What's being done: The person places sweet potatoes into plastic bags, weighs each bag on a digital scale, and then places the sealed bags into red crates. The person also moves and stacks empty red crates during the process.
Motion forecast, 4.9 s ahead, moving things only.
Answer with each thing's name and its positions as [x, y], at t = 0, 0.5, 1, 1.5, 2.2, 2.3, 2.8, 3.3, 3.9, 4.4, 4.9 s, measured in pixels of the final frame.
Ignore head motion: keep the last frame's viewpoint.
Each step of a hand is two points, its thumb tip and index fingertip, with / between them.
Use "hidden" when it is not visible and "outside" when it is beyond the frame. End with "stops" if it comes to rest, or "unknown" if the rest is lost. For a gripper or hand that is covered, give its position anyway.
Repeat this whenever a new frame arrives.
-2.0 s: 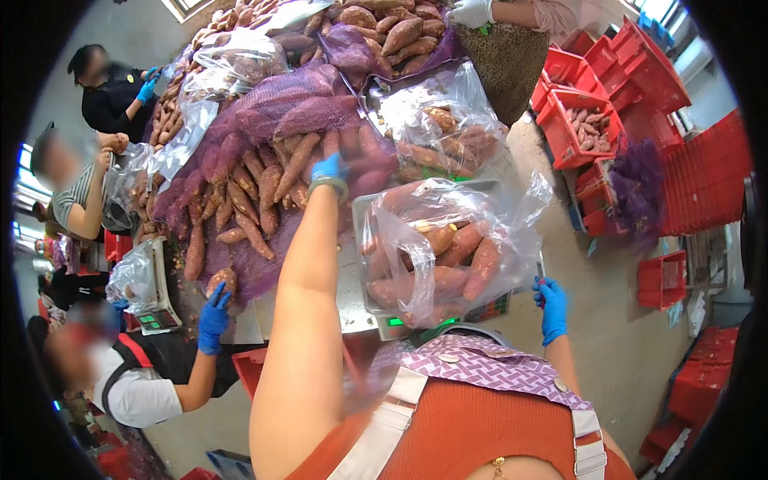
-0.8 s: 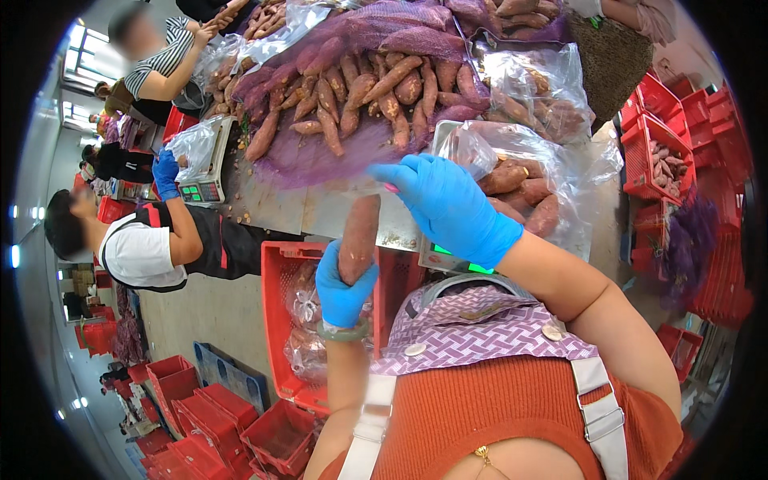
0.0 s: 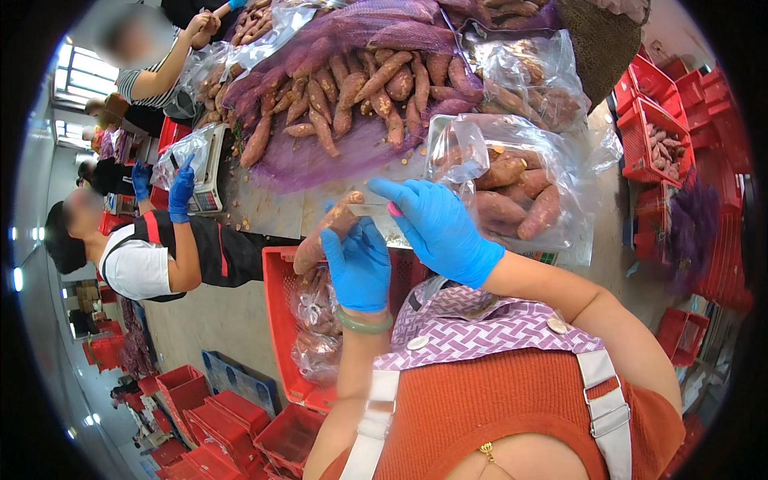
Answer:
long sweet potato: [328, 232] [330, 253] [354, 245] [594, 178] [513, 174] [513, 174] [513, 174] [513, 174] [513, 174] hidden hidden
small knife with pink handle: [379, 208] [374, 204] [396, 192] [661, 171] [576, 162] hidden hidden hidden hidden hidden hidden
clear plastic bag of sweet potatoes: [510, 182] [510, 182] [510, 182] [522, 189] [515, 186] [512, 186] [512, 192] [509, 193] [535, 186] [528, 207] [494, 181]
left hand: [323, 235]/[340, 207] [340, 240]/[344, 209] [370, 247]/[363, 214] [495, 201]/[449, 129] [422, 185]/[425, 167] [428, 187]/[428, 170] [451, 179]/[442, 161] [465, 181]/[462, 166] [434, 118]/[455, 97] [529, 189]/[543, 156] [430, 124]/[438, 126]
right hand: [394, 212]/[379, 182] [387, 209]/[375, 184] [400, 224]/[387, 207] [635, 162]/[636, 156] [566, 159]/[563, 154] [585, 154]/[578, 146] [577, 217]/[572, 214] [599, 136]/[622, 115] [675, 164]/[638, 163] [544, 160]/[540, 131] [537, 244]/[537, 239]

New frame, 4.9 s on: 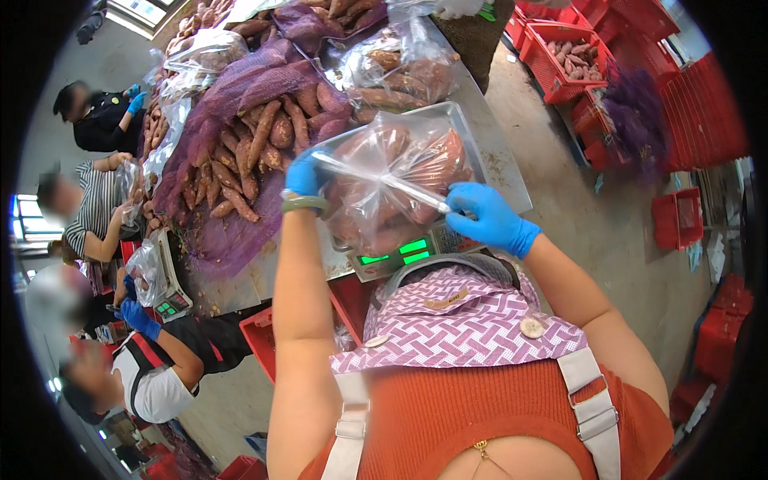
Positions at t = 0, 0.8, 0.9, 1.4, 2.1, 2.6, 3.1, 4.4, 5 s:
clear plastic bag of sweet potatoes: [394, 178] [384, 187] [376, 195] [409, 163] [401, 165] [403, 225] [359, 372] [375, 378] [340, 366]
red plastic crate holding bagged sweet potatoes: [312, 330] [312, 330] [312, 330] [312, 330] [312, 330] [312, 330] [312, 330] [312, 330] [325, 392]
left hand: [318, 154]/[326, 152] [350, 175]/[351, 145] [379, 192]/[382, 165] [334, 147]/[334, 141] [410, 159]/[402, 150] [381, 243]/[370, 229] [339, 405]/[327, 398] [525, 416]/[522, 415] [457, 466]/[456, 462]
right hand: [451, 219]/[452, 214] [444, 156]/[427, 138] [417, 148]/[400, 112] [481, 171]/[469, 167] [476, 131]/[462, 130] [487, 195]/[467, 171] [359, 353]/[350, 340] [391, 383]/[363, 389] [363, 386]/[362, 380]

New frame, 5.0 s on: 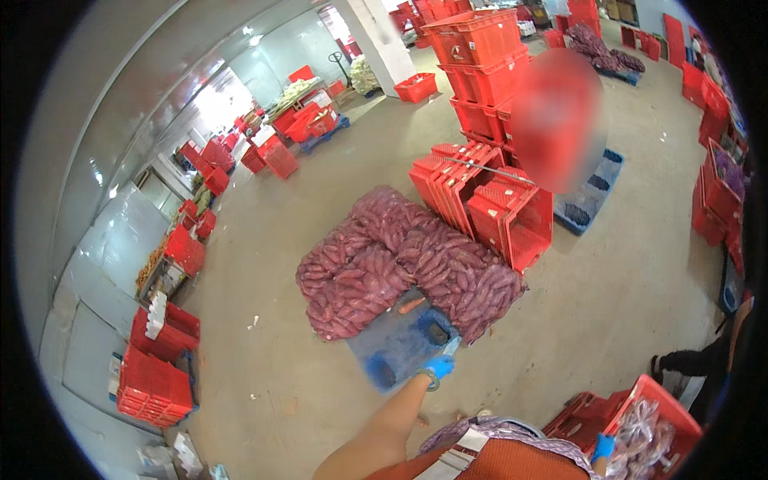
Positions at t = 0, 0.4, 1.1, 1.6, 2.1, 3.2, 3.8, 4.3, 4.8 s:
clear plastic bag of sweet potatoes: [626, 454] [621, 456] [611, 460] [624, 464] [641, 418] [648, 233] [643, 165] [632, 137] [603, 89]
red plastic crate holding bagged sweet potatoes: [642, 438] [632, 462] [636, 449] [642, 463] [672, 391] [653, 216] [640, 158] [628, 132] [599, 88]
left hand: [451, 366]/[452, 363] [440, 390]/[439, 391] [478, 302]/[480, 306] [460, 312]/[462, 314] [476, 281]/[478, 283] [522, 203]/[519, 203] [605, 158]/[610, 158] [601, 141]/[601, 142] [570, 90]/[572, 90]
right hand: [600, 433]/[601, 434] [590, 439]/[590, 441] [590, 442]/[590, 444] [583, 439]/[582, 442] [595, 402]/[596, 411] [611, 240]/[617, 250] [620, 193]/[625, 200] [625, 157]/[628, 162] [610, 108]/[612, 111]

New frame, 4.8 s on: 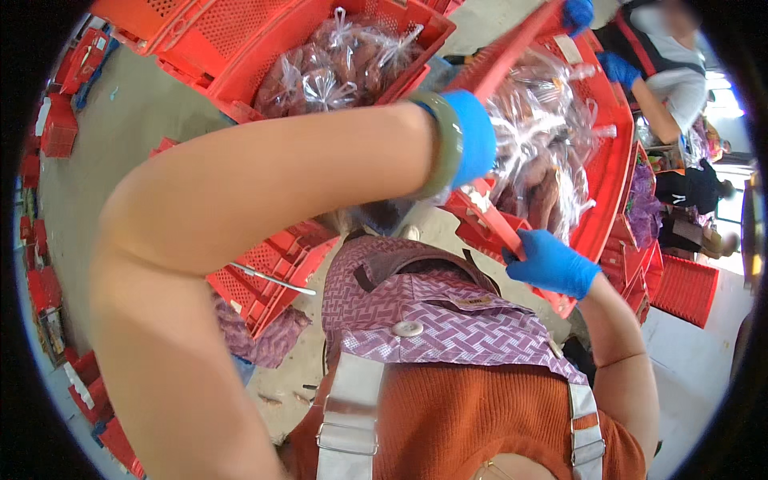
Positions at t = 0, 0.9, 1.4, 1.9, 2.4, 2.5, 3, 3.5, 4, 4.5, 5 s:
clear plastic bag of sweet potatoes: [546, 192] [371, 206] hidden hidden hidden hidden hidden hidden hidden hidden hidden
red plastic crate holding bagged sweet potatoes: [542, 150] [392, 124] [374, 124] [321, 90] [291, 84] [294, 86] [294, 81] [309, 77] [328, 83] stops
thin metal rod: [262, 276] [262, 276] [262, 276] [262, 276] [262, 276] [262, 276] [262, 276] [262, 276] [262, 276] [262, 276] [238, 278]
left hand: [437, 159]/[446, 151] [372, 289]/[367, 266] [443, 303]/[415, 241] [362, 255]/[353, 207] [323, 214]/[306, 192] [320, 209]/[307, 188] [330, 196]/[319, 178] [327, 200]/[320, 185] [367, 308]/[359, 300] [322, 329]/[320, 323] [285, 316]/[290, 310]
right hand: [513, 261]/[516, 252] [320, 253]/[328, 243] [322, 243]/[308, 233] [260, 165]/[253, 145] [227, 149]/[218, 136] [228, 142]/[218, 132] [225, 137]/[224, 129] [231, 146]/[228, 137] [339, 301]/[328, 303] [386, 317]/[389, 316] [311, 319]/[319, 319]

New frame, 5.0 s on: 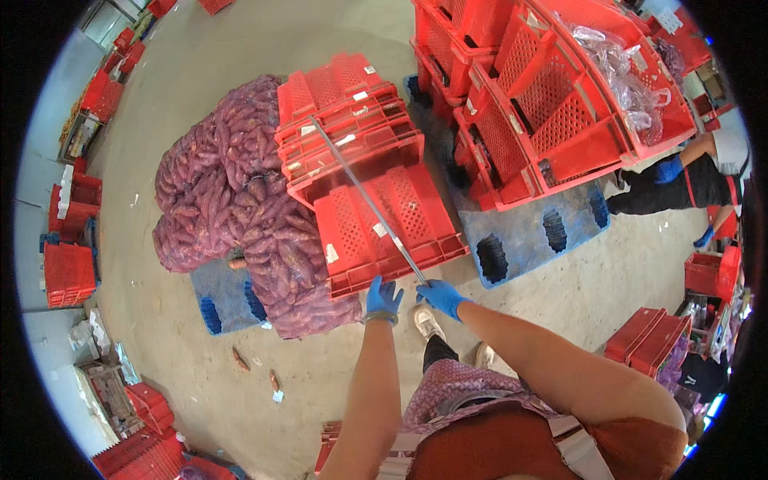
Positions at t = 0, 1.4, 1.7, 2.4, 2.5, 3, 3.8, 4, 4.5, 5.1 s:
empty red plastic crate: [386, 226] [399, 341] [385, 332] [376, 325] [378, 328] [370, 362] outside outside outside outside
thin metal rod: [368, 200] [405, 206] [372, 219] [249, 182] [253, 190] [279, 181] hidden hidden hidden hidden
left hand: [377, 276]/[383, 276] [401, 402]/[402, 398] [388, 391]/[391, 386] [387, 383]/[388, 379] [396, 381]/[397, 376] [423, 400]/[422, 394] outside outside outside outside
right hand: [416, 288]/[419, 296] [495, 260]/[502, 267] [455, 266]/[466, 278] [286, 242]/[301, 235] [293, 255]/[309, 236] [430, 334]/[395, 317] [347, 438]/[349, 419] [322, 456]/[328, 441] [329, 438]/[329, 436] outside

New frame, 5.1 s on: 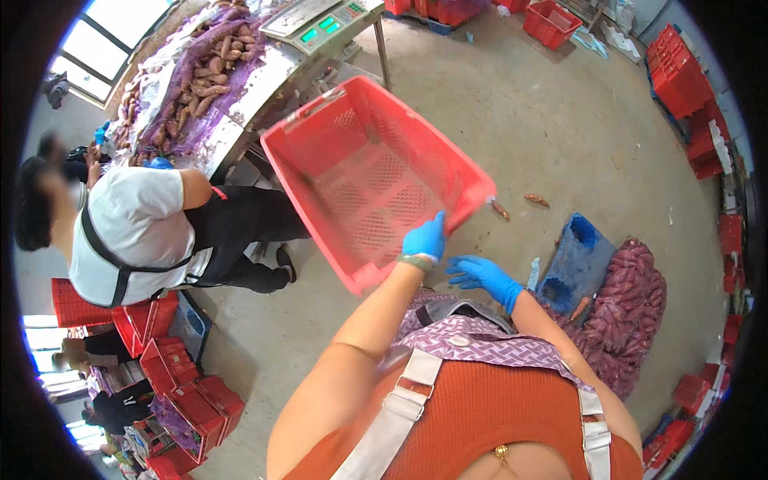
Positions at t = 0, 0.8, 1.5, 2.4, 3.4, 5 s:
empty red plastic crate: [374, 182] [373, 170] [405, 174] [562, 56] [503, 42] [503, 42]
left hand: [439, 236]/[438, 213] [428, 256]/[425, 230] [444, 243]/[450, 239] [555, 92]/[562, 96] [501, 168]/[503, 165] [531, 60]/[531, 61]
right hand: [462, 262]/[450, 262] [473, 209]/[467, 224] [480, 208]/[474, 214] [574, 139]/[565, 133] [511, 322]/[506, 320] [605, 134]/[603, 136]

